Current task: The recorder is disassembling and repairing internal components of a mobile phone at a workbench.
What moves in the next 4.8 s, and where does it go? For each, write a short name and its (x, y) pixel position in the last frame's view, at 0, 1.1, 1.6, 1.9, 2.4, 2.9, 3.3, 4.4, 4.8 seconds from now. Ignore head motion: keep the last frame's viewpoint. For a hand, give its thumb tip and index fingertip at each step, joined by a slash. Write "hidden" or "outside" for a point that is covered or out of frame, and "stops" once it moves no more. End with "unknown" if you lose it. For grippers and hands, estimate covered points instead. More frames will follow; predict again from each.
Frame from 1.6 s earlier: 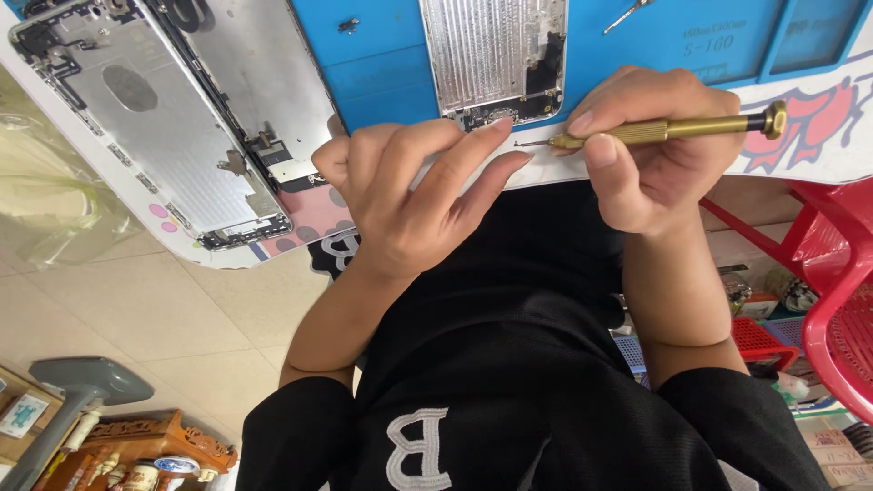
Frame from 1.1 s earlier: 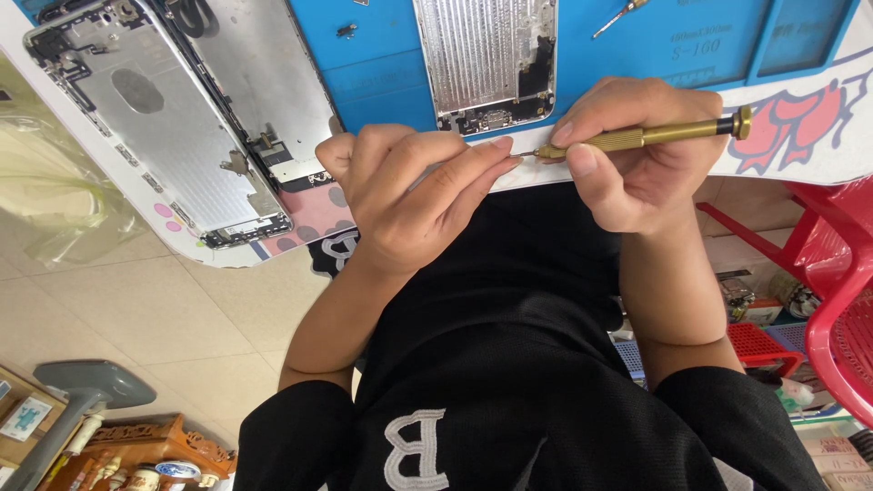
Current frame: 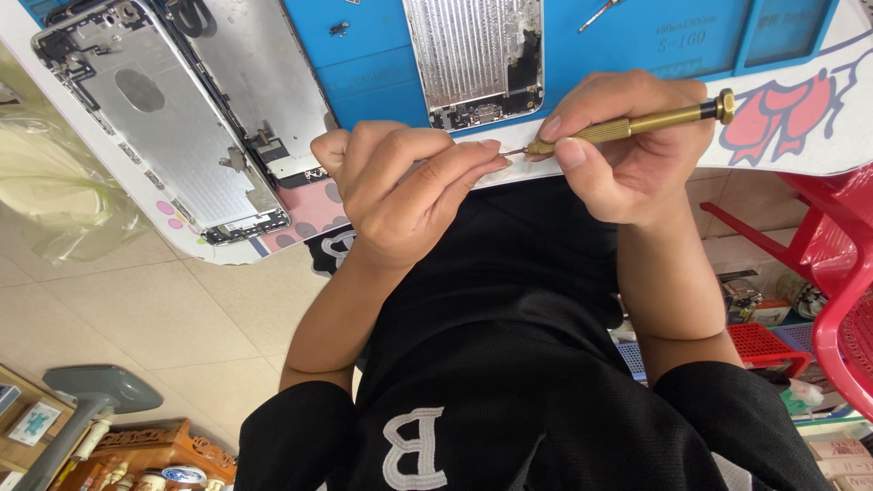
gold precision screwdriver with black band: (625, 128) (591, 141) (579, 146) (568, 161) (553, 164) (534, 181) (526, 174) (501, 149) (482, 151)
left hand: (511, 165)/(489, 144) (476, 137)/(471, 116) (472, 138)/(472, 116) (473, 136)/(474, 118) (534, 186)/(496, 139) (525, 170)/(518, 150) (505, 168)/(488, 149) (509, 222)/(484, 210) (506, 223)/(477, 215)
right hand: (561, 131)/(566, 121) (515, 129)/(541, 109) (510, 128)/(535, 117) (496, 138)/(525, 120) (495, 142)/(541, 126) (525, 252)/(558, 169) (555, 192)/(572, 208) (504, 176)/(572, 165) (514, 176)/(547, 187)

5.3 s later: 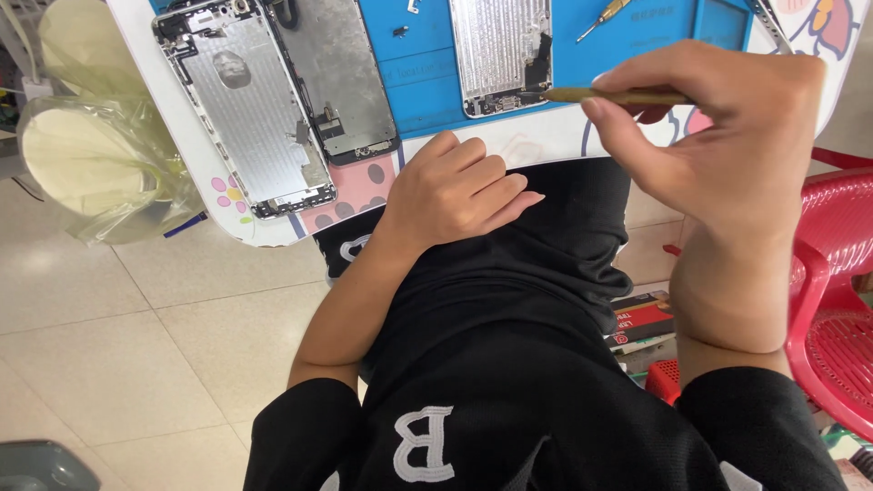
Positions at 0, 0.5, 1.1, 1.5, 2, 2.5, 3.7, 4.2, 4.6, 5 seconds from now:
gold precision screwdriver with black band: (614, 97) (485, 128) (584, 104) (575, 121) (606, 96) (595, 96) (584, 109) (578, 114) (572, 117) (562, 114)
tiny screw: hidden (416, 118) (461, 130) (487, 137) (513, 128) (508, 130) hidden hidden hidden hidden
left hand: (536, 192)/(511, 184) (530, 201)/(513, 183) (516, 148)/(492, 153) (507, 138)/(488, 119) (508, 130)/(495, 122) (505, 129)/(495, 124) (490, 137)/(492, 121) (497, 158)/(493, 128) stops
right hand: (601, 110)/(612, 99) (472, 123)/(480, 115) (584, 93)/(590, 95) (573, 112)/(580, 108) (609, 88)/(608, 84) (590, 95)/(583, 86) (559, 114)/(568, 98) (549, 113)/(562, 100) (542, 115)/(559, 102) (522, 113)/(549, 101)

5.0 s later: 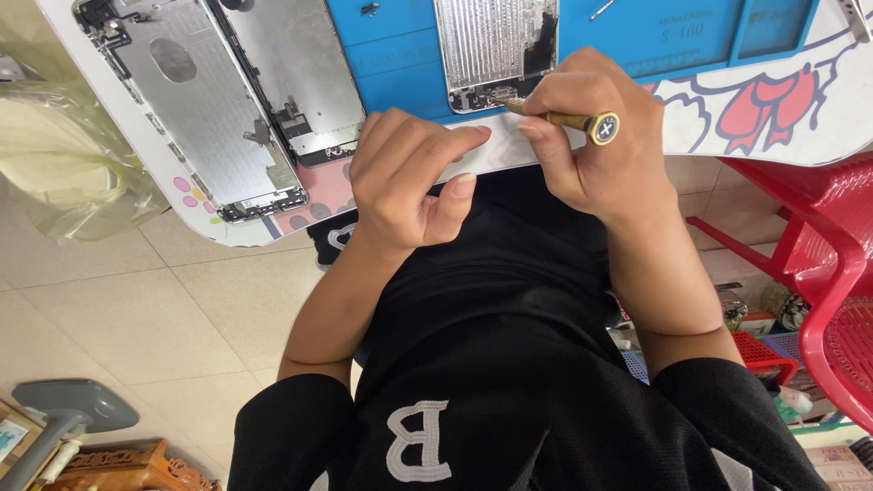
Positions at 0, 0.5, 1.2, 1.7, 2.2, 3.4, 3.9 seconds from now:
gold precision screwdriver with black band: (559, 117) hidden hidden (491, 132) hidden (652, 32) (626, 29)
left hand: (477, 171)/(479, 134) (467, 176)/(472, 145) (467, 187)/(474, 144) (475, 187)/(469, 149) (479, 188)/(475, 146) (487, 195)/(479, 161) (364, 59)/(339, 29)
right hand: (512, 113)/(544, 102) (505, 122)/(549, 109) (529, 137)/(571, 142) (489, 153)/(560, 150) (498, 139)/(542, 140) (660, 32)/(671, 19) (629, 19)/(647, 11)

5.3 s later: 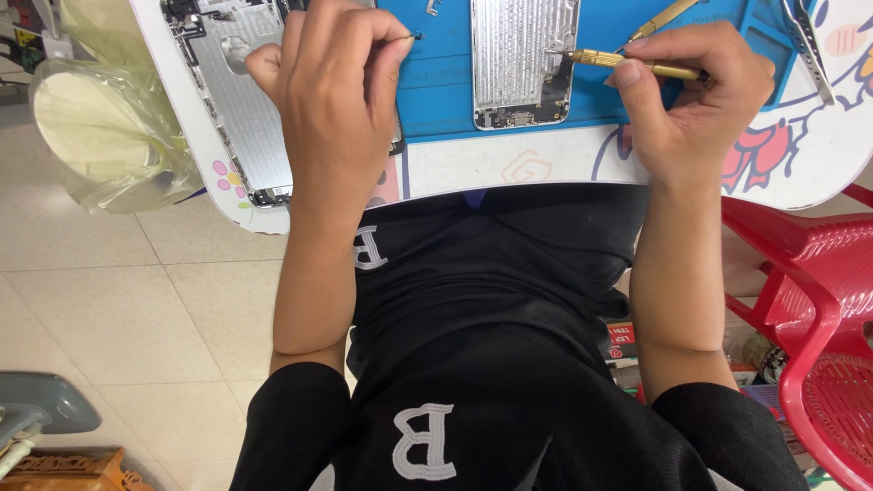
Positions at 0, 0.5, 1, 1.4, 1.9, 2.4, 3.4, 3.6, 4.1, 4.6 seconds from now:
gold precision screwdriver with black band: (634, 64) (684, 28) (601, 33) stops
small black phone bracket: (416, 37) (476, 91) (535, 143) (535, 155) (527, 170) (527, 173) (519, 148) (517, 142) (511, 126) (505, 111)
left hand: (404, 40)/(401, 52) (458, 111)/(451, 121) (526, 144)/(520, 141) (531, 158)/(525, 152) (526, 174)/(517, 167) (525, 180)/(522, 154) (502, 155)/(500, 128) (491, 151)/(487, 132) (506, 160)/(511, 129) (503, 155)/(507, 117)
right hand: (634, 53)/(643, 51) (669, 20)/(662, 12) (585, 126)/(596, 97) (534, 153)/(552, 142) (526, 174)/(538, 158) (528, 177)/(542, 162) (534, 143)/(546, 139) (532, 128)/(536, 122) (527, 121)/(523, 111) (538, 125)/(525, 112)

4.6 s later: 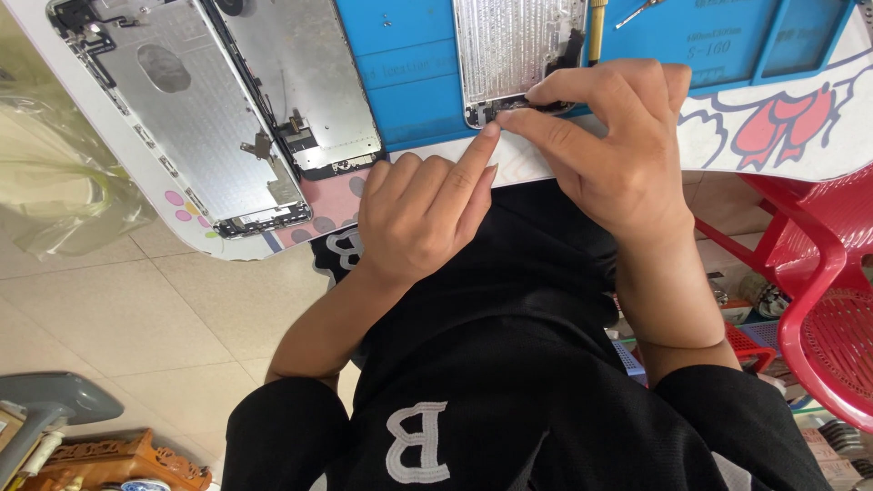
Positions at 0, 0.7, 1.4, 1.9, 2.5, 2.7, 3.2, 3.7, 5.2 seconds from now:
gold precision screwdriver with black band: (597, 16) (597, 16) (597, 16) (597, 16) (597, 16) (617, 19) (667, 27) (718, 35) (534, 36)
left hand: (490, 165)/(492, 127) (493, 162)/(502, 123) (495, 153)/(508, 113) (464, 156)/(507, 111) (478, 163)/(505, 122) (500, 178)/(506, 130) (504, 210)/(492, 140) (494, 203)/(498, 175) (505, 205)/(496, 190)
right hand: (530, 132)/(513, 121) (553, 133)/(530, 120) (572, 136)/(538, 116) (579, 131)/(549, 119) (627, 76)/(630, 37) (626, 61)/(635, 27) (642, 57)/(639, 20) (726, 33)/outside (528, 39)/(502, 24)

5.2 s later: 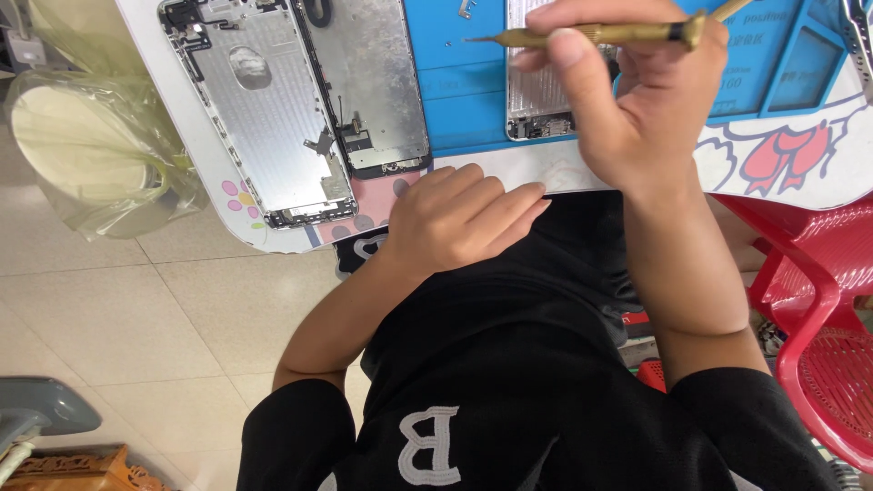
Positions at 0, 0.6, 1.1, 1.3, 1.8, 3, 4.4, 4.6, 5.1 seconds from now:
gold precision screwdriver with black band: (593, 34) (684, 105) (677, 116) (673, 114) (678, 108) (671, 108) (635, 142) (620, 139) (610, 142)
tiny screw: (467, 41) (558, 142) (555, 150) (553, 149) (555, 144) (552, 145) hidden hidden hidden
left hand: (537, 197)/(532, 181) (559, 158)/(542, 119) (562, 157)/(539, 130) (558, 156)/(538, 134) (554, 147)/(541, 133) (551, 149)/(542, 133) (513, 152)/(522, 134) (515, 144)/(525, 123) (513, 140)/(526, 125)
right hand: (577, 45)/(556, 33) (690, 101)/(650, 99) (661, 122)/(629, 108) (658, 120)/(626, 108) (665, 114)/(632, 103) (652, 117)/(624, 104) (590, 141)/(587, 125) (574, 133)/(576, 120) (562, 137)/(570, 123)

